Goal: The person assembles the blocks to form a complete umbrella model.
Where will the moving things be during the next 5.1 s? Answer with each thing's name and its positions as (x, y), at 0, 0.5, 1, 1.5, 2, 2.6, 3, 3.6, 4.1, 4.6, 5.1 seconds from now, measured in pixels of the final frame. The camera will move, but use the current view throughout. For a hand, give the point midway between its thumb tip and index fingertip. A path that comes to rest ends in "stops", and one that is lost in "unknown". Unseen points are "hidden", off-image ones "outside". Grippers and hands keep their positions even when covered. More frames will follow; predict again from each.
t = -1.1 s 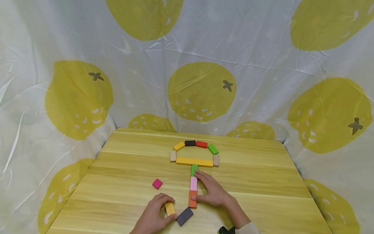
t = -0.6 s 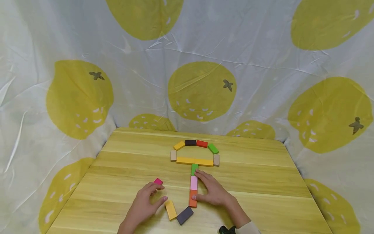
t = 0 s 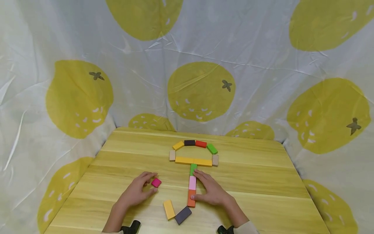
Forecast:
small magenta square block: (156, 183) (157, 183) (158, 183) (159, 186) (162, 185) (166, 191) (166, 193) stops
left hand: (154, 182) (154, 184) (154, 185) (155, 186) (157, 187) (161, 193) stops

